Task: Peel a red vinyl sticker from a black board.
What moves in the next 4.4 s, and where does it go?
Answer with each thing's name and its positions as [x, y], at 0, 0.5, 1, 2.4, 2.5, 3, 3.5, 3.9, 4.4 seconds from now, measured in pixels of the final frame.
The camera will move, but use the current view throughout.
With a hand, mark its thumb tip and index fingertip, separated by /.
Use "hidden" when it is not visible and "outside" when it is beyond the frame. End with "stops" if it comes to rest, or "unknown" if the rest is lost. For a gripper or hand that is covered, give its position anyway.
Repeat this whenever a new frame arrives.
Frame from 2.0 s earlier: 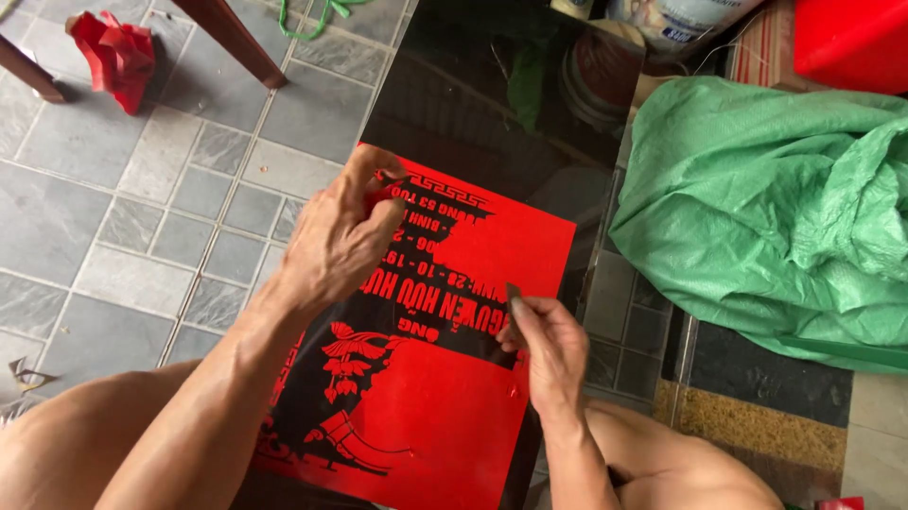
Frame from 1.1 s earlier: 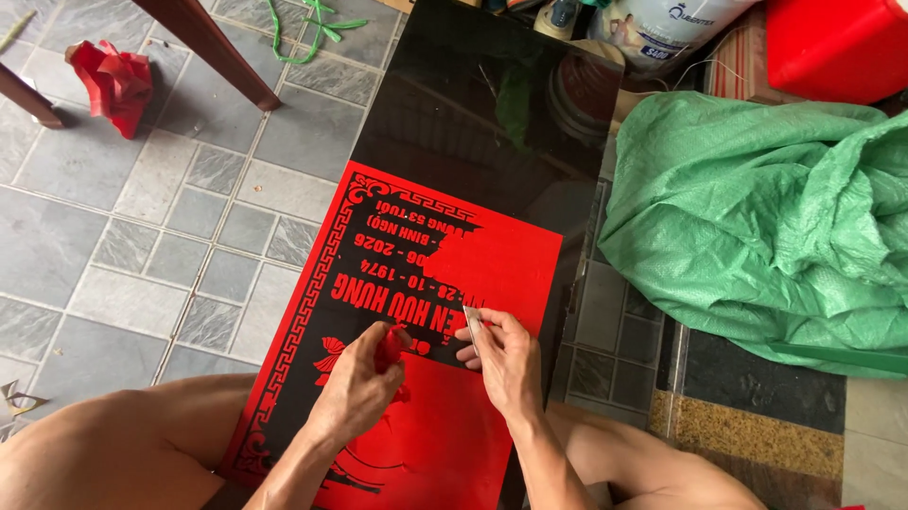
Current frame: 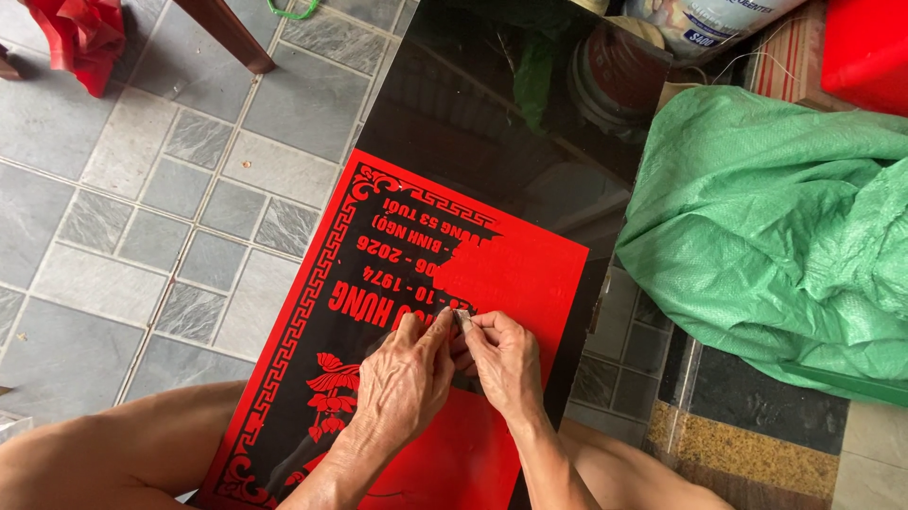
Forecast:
small metal blade: [461, 317] [465, 316] [468, 322] [426, 418] [415, 446] [486, 464] [546, 442] [538, 425] [529, 417]
small red vinyl scrap: hidden hidden [392, 343] [386, 418] [368, 447] hidden hidden hidden hidden
left hand: [443, 349]/[443, 308] [447, 348]/[447, 306] [415, 333]/[406, 342] [416, 412]/[401, 420] [395, 440]/[380, 447] [342, 457]/[318, 504] [470, 497]/[469, 454] [489, 491]/[491, 446] [493, 477]/[494, 430]
right hand: [465, 320]/[462, 327] [468, 322]/[460, 330] [476, 328]/[470, 335] [432, 418]/[428, 424] [428, 450]/[424, 457] [497, 475]/[489, 475] [551, 452]/[544, 453] [544, 436]/[539, 434] [536, 427]/[530, 427]

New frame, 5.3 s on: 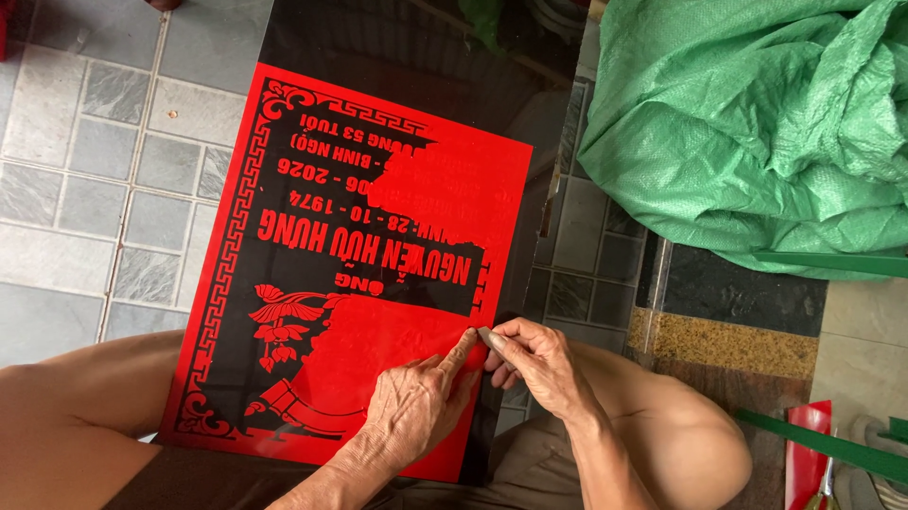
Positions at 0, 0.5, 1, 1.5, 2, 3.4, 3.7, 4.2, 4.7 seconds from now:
small metal blade: [485, 334] [490, 332] [488, 328] [493, 328] [505, 320] [493, 346] [490, 344] stops
left hand: [470, 378]/[464, 326] [463, 372]/[463, 324] [466, 370]/[467, 323] [460, 367]/[457, 327] [474, 358]/[463, 346] [466, 347]/[460, 347] [459, 373]/[458, 348] [463, 386]/[471, 338] [462, 379]/[461, 329]
right hand: [497, 338]/[487, 342] [503, 335]/[495, 340] [502, 329]/[491, 336] [503, 335]/[496, 333] [518, 330]/[515, 321] [501, 352]/[494, 353] stops

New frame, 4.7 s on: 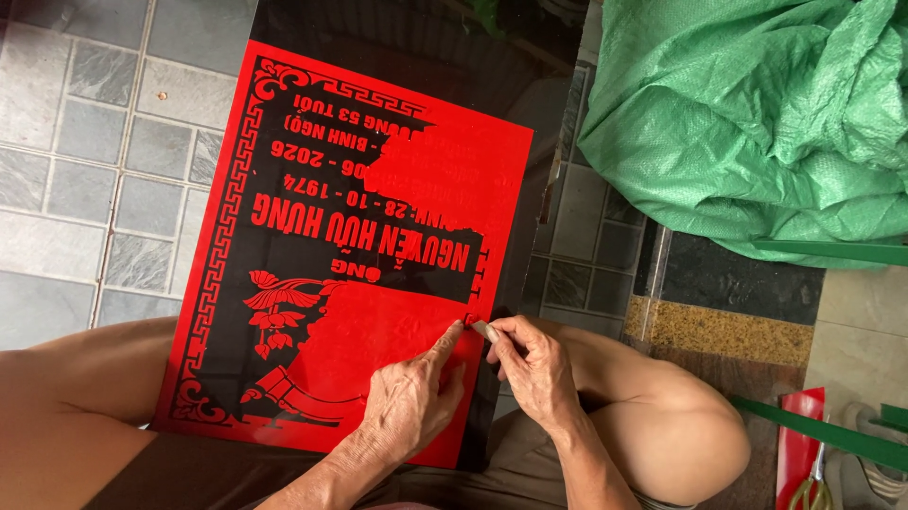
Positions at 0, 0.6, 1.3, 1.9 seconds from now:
small metal blade: [481, 327] [481, 331] [487, 327] [504, 322]
left hand: [456, 366]/[455, 316] [467, 357]/[460, 332] [456, 353]/[454, 338] [474, 362]/[464, 330]
right hand: [494, 334]/[486, 334] [493, 336]/[485, 336] [500, 331]/[492, 334] [515, 331]/[509, 327]

